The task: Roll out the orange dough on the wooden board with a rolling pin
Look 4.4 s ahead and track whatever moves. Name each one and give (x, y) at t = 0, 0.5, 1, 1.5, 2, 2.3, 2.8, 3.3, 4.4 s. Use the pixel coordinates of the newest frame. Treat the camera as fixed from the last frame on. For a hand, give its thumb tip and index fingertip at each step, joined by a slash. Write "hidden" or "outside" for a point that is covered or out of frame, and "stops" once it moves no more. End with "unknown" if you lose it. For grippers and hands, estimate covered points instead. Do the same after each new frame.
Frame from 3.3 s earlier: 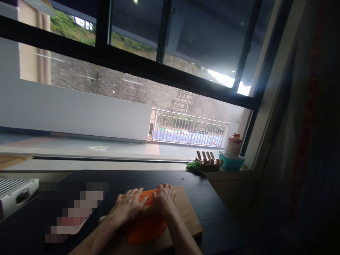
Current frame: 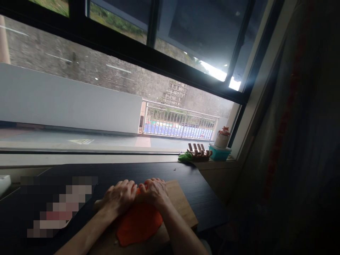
wooden rolling pin: (130, 199) (133, 193) (132, 199) (135, 192) (135, 193) (136, 194) (131, 210) (141, 192) (139, 192)
left hand: (134, 187)/(133, 189) (134, 180)/(133, 184) (132, 188)/(131, 189) (133, 180)/(135, 180) (135, 180)/(134, 182) (134, 184)/(134, 186) (121, 210)/(127, 198) (140, 179)/(137, 177) (139, 177)/(137, 172)
right hand: (141, 185)/(145, 188) (145, 176)/(147, 182) (141, 186)/(145, 189) (147, 176)/(147, 183) (146, 177)/(146, 185) (147, 182)/(147, 184) (145, 217)/(145, 203) (152, 182)/(153, 186) (150, 179)/(151, 183)

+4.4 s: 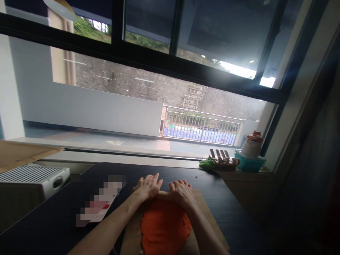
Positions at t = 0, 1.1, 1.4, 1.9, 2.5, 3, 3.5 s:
wooden rolling pin: (161, 196) (156, 197) (157, 195) (153, 208) (154, 202) (158, 202) (166, 193)
left hand: (162, 181)/(159, 175) (157, 191)/(157, 183) (158, 188)/(159, 189) (156, 210)/(160, 199) (157, 192)/(158, 186) (163, 200)/(166, 188) (168, 184)/(171, 180)
right hand: (172, 184)/(173, 188) (168, 183)/(169, 188) (167, 180)/(168, 185) (167, 201)/(170, 191) (165, 185)/(171, 178) (176, 213)/(176, 203) (182, 206)/(180, 202)

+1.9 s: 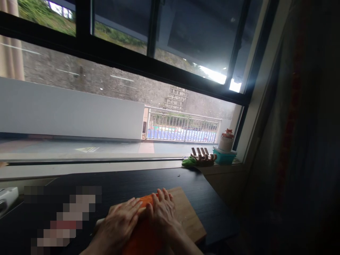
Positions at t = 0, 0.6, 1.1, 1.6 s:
wooden rolling pin: (134, 215) (136, 208) (140, 207) (148, 197)
left hand: (137, 216)/(142, 204) (139, 197)/(140, 192) (145, 204)/(149, 192) (150, 188)/(155, 183)
right hand: (149, 205)/(153, 194) (147, 189)/(153, 181) (159, 215)/(159, 205) (165, 206)/(163, 203)

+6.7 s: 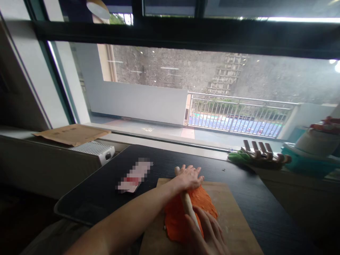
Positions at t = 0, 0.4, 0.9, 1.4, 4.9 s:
wooden rolling pin: (186, 202) (175, 199) (182, 201) (181, 199) (187, 214)
left hand: (205, 177)/(200, 169) (183, 179)/(182, 170) (193, 178)/(189, 168) (164, 201)/(169, 189) unknown
right hand: (197, 231)/(186, 217) (178, 216)/(179, 195) (193, 225)/(189, 211) (208, 207)/(200, 204) (192, 207)/(192, 193)

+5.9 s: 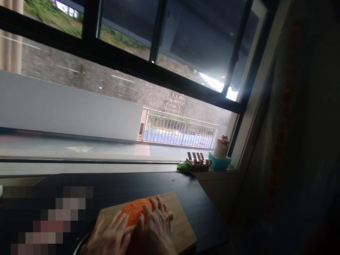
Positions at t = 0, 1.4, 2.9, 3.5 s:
wooden rolling pin: (134, 229) (135, 213) (135, 217) (135, 223)
left hand: (127, 235)/(130, 220) (128, 206)/(130, 197) (130, 208)/(132, 199) (130, 215)/(130, 206)
right hand: (143, 214)/(143, 209) (142, 195)/(143, 192) (143, 201)/(143, 197) (143, 208)/(142, 204)

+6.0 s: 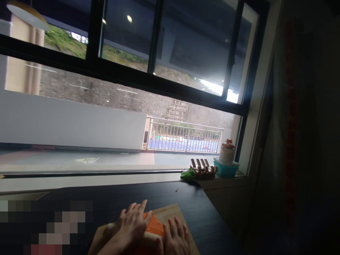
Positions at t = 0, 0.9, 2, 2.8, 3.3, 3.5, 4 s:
wooden rolling pin: (143, 237) (150, 235) (149, 238) (148, 248) (145, 242) (147, 254) (146, 248)
left hand: (147, 213)/(147, 203) (150, 210)/(145, 202) (144, 228)/(145, 215) (141, 248)/(145, 230) (141, 235)/(142, 220) outside/(144, 236) (141, 228)/(140, 219)
right hand: (161, 231)/(162, 223) (166, 223)/(165, 219) (167, 217)/(166, 217) (165, 232)/(165, 224) (157, 218)/(157, 215) (161, 238)/(160, 226) (153, 219)/(153, 215)

